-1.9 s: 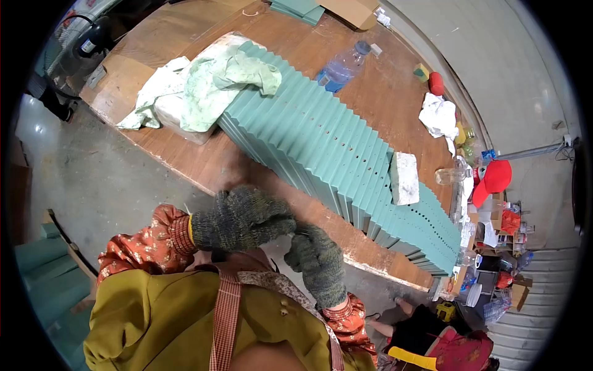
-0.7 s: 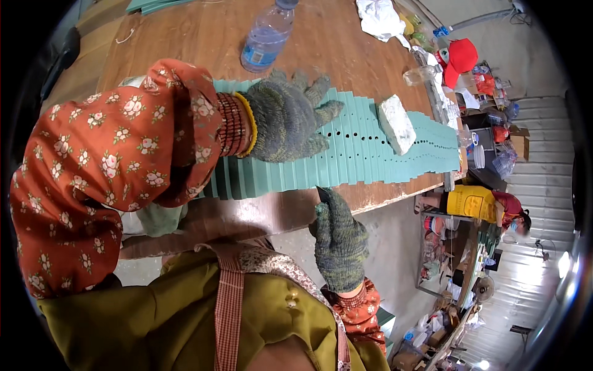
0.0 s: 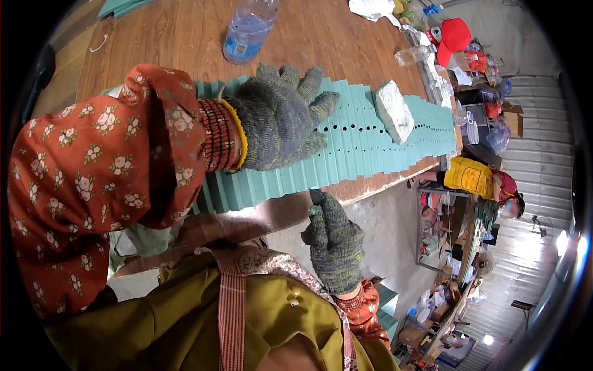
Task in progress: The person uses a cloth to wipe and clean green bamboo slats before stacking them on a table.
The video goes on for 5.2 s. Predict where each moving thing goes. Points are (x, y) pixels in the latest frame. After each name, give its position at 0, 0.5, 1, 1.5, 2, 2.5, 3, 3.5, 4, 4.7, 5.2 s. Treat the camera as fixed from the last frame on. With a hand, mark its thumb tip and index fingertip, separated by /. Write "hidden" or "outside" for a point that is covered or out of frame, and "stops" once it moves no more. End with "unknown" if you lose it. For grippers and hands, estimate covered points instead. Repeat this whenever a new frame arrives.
right hand: (310, 217)/(314, 191) (319, 216)/(323, 189) (311, 219)/(314, 193) (318, 223)/(323, 190) (317, 223)/(321, 192) (315, 217)/(317, 193) (317, 219)/(319, 192) (313, 212)/(318, 193) (320, 216)/(317, 196) (326, 213)/(323, 192) (321, 215)/(320, 196)

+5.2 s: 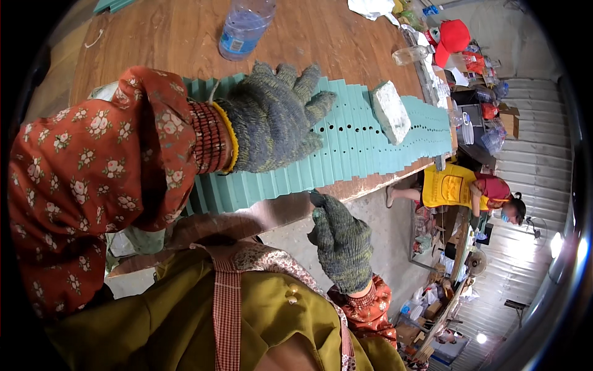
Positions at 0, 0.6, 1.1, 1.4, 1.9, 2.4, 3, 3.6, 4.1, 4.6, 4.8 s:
small dark metal blade: (315, 198) (315, 197) (304, 198) (303, 197) (304, 202) (299, 206) (303, 205) stops
left hand: (313, 136)/(320, 92) (313, 134)/(320, 92) (305, 156)/(318, 135) (292, 175)/(313, 159) (290, 180)/(309, 162) (284, 183)/(305, 163) (289, 183)/(307, 161) (291, 186)/(302, 168) (293, 185)/(314, 166) stops
right hand: (316, 214)/(316, 194) (312, 219)/(318, 194) (302, 217)/(313, 192) (298, 218)/(314, 190) (301, 220)/(312, 194) (296, 223)/(308, 197) (298, 218)/(311, 194) stops

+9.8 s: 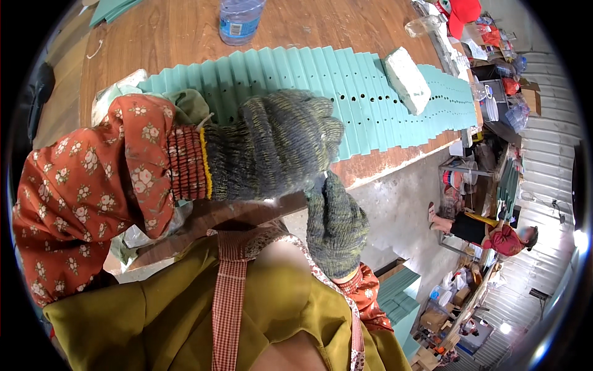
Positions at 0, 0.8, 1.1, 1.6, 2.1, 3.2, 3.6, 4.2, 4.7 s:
small dark metal blade: (319, 182) (320, 180) (323, 179) (328, 177) (328, 180) (328, 175) stops
left hand: (301, 156)/(325, 137) (303, 154)/(330, 131) (307, 167)/(329, 135) (306, 166)/(333, 137) (309, 160)/(334, 137) (302, 169)/(327, 139) (303, 169)/(330, 140) (299, 173)/(327, 139) (299, 160)/(311, 141)
right hand: (313, 196)/(324, 176) (310, 194)/(324, 173) (319, 194)/(325, 171) (329, 189)/(324, 170) (321, 193)/(320, 176) (322, 192)/(319, 174) (324, 194)/(322, 177) (320, 197)/(316, 180) (322, 203)/(324, 173)

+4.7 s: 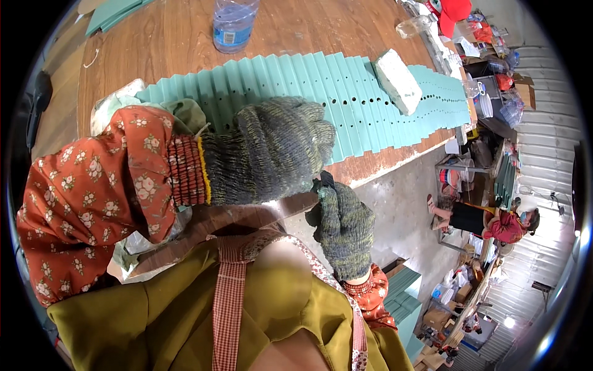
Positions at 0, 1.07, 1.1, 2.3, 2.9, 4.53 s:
light green cloth: (186, 116) (186, 116) (186, 116) (272, 146) (302, 160) (320, 217)
small dark metal blade: (326, 178) (351, 180) (352, 180) (341, 194) stops
small clear plastic bottle with white cap: (413, 26) (413, 26) (413, 26) (413, 26) (413, 26) (449, 56)
left hand: (295, 164)/(306, 145) (297, 194)/(307, 163) (297, 196)/(306, 167) (253, 168)/(231, 122) (315, 189)/(292, 158) (310, 251)/(284, 247)
right hand: (319, 205)/(320, 176) (347, 192)/(335, 186) (347, 192)/(336, 186) (359, 154)/(363, 134) (332, 147)/(333, 116) (339, 136)/(319, 119)

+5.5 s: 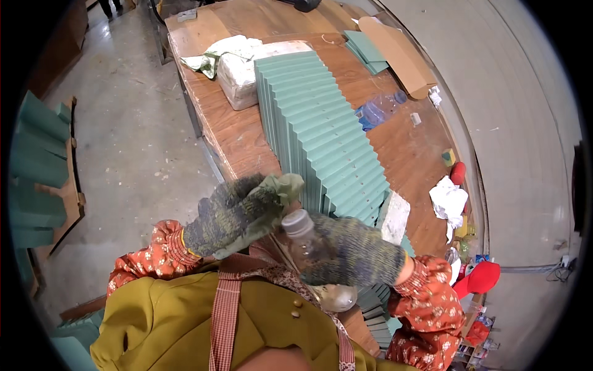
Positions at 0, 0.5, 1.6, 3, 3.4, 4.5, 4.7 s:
light green cloth: (271, 202) (306, 201) (311, 166) (332, 166) (336, 165) (299, 168) (331, 172)
small clear plastic bottle with white cap: (318, 260) (343, 272) (421, 202) (403, 194) stops
left hand: (280, 212)/(295, 193) (303, 209)/(313, 199) (300, 182)/(312, 154) (316, 177)/(321, 157) (319, 176)/(328, 156) (290, 181)/(293, 161) (316, 180)/(320, 162)
right hand: (315, 277)/(315, 230) (315, 245)/(312, 227) (426, 212)/(445, 199) (349, 146)/(368, 114) (352, 149)/(370, 115) (350, 150)/(368, 116) (355, 147)/(373, 115)

